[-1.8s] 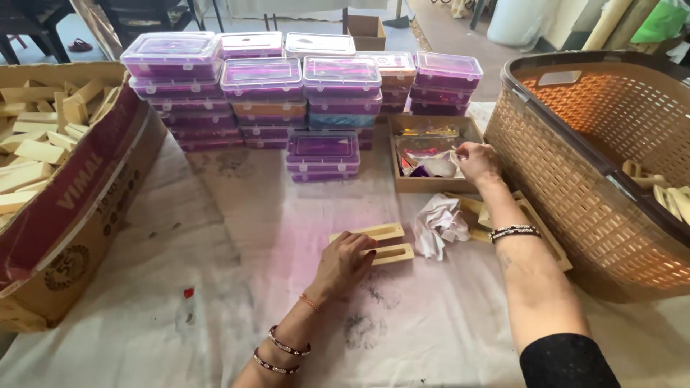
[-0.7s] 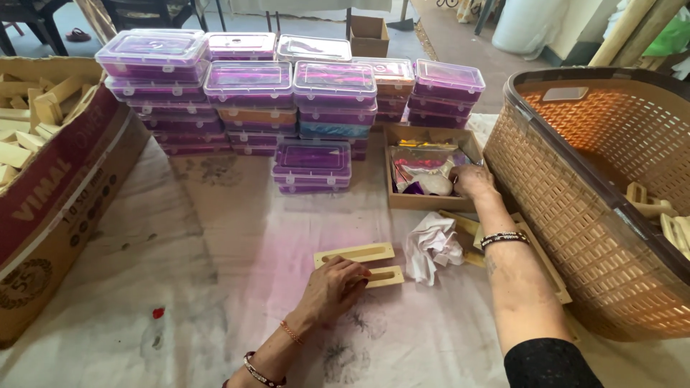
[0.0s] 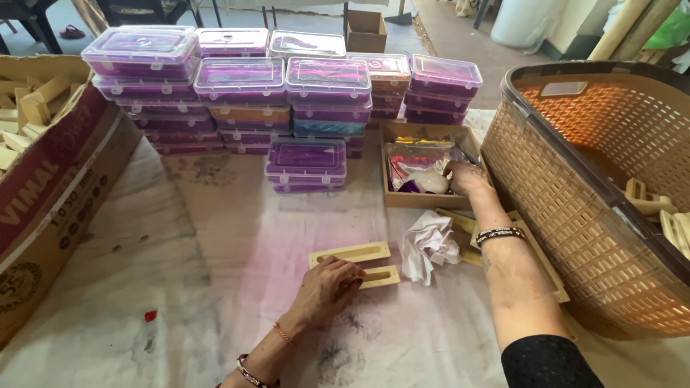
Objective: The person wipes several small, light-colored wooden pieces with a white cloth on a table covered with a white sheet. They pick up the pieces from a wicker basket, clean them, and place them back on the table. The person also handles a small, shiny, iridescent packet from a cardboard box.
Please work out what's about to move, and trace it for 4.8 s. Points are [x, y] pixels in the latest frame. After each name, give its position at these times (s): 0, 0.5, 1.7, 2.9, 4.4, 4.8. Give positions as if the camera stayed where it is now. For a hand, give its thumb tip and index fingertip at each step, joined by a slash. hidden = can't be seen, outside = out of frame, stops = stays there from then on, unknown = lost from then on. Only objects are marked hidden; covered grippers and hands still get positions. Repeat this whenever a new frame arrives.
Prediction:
right hand: [458, 180]/[444, 172] [457, 178]/[449, 173] [453, 179]/[444, 174] [458, 178]/[459, 176] [469, 157]/[466, 151] [468, 168]/[469, 155]

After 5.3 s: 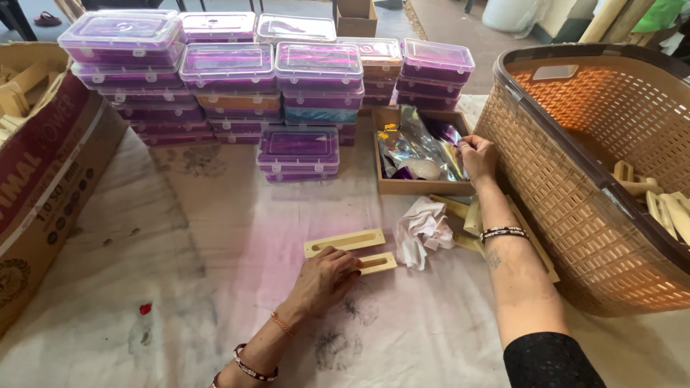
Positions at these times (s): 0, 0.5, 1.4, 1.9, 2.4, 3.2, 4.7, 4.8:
shiny purple and silver foil sheet: [433, 140] [429, 137] [431, 141] [439, 142] [458, 125] [383, 266] [337, 216] [330, 216]
left hand: [356, 277]/[355, 268] [354, 258]/[356, 243] [458, 180]/[442, 162] [463, 176]/[442, 157] [458, 178]/[442, 158] [374, 229]/[374, 204] [324, 237]/[326, 232] [308, 224]/[309, 220]
right hand: [459, 140]/[457, 144] [457, 148]/[462, 146] [459, 139]/[461, 148] [483, 137]/[478, 148] [514, 113]/[511, 123] [440, 263]/[434, 270] [385, 212]/[383, 210] [379, 214]/[379, 205]

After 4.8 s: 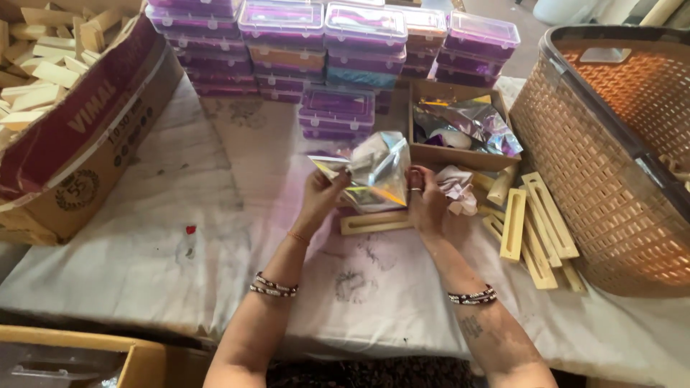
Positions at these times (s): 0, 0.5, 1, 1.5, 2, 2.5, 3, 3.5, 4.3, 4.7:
slotted light wooden piece: hidden [381, 200] [432, 199] [442, 194] [442, 194] [442, 194] [442, 194] [442, 194] [434, 189] [441, 168]
slotted light wooden piece: [378, 223] [391, 209] [435, 211] [443, 211] [443, 211] [443, 211] [443, 211] [443, 211] [440, 205] [438, 186]
shiny purple and silver foil sheet: [368, 172] [285, 157] [336, 160] [377, 176] [360, 158] [357, 183] [383, 187] [370, 194] [366, 201] [360, 196]
left hand: [346, 177]/[348, 175] [312, 170]/[304, 155] [340, 184]/[339, 179] [363, 195]/[359, 188] [337, 168]/[338, 167] [356, 194]/[351, 166] [359, 204]/[350, 164] [365, 190]/[365, 166] [375, 218]/[372, 188] [372, 219]/[377, 198]
right hand: [414, 175]/[414, 168] [370, 214]/[376, 193] [383, 192]/[400, 173] [369, 213]/[376, 195] [398, 189]/[393, 189] [401, 185]/[411, 174] [384, 202]/[381, 185] [362, 237]/[360, 211] [418, 207]/[431, 178] [422, 186]/[436, 168]

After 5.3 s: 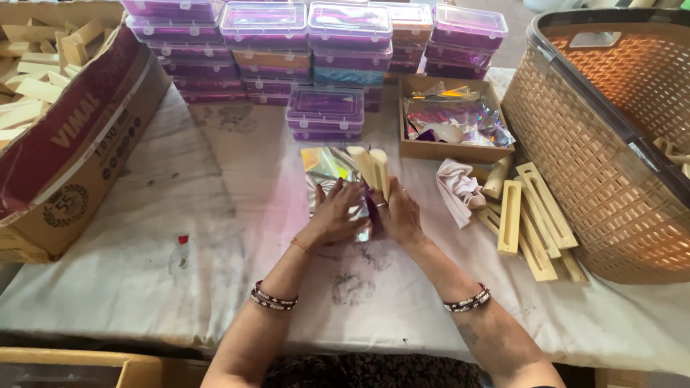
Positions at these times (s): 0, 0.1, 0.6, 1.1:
slotted light wooden piece: [381, 175] [376, 172] [354, 183] [384, 167]
slotted light wooden piece: [367, 170] [362, 168] [347, 178] [357, 188]
left hand: [368, 225]/[363, 185] [364, 212]/[358, 179] [344, 178]/[338, 164] [353, 191]/[353, 181]
right hand: [375, 189]/[383, 181] [373, 189]/[380, 184] [377, 202]/[374, 182] [392, 185]/[395, 170]

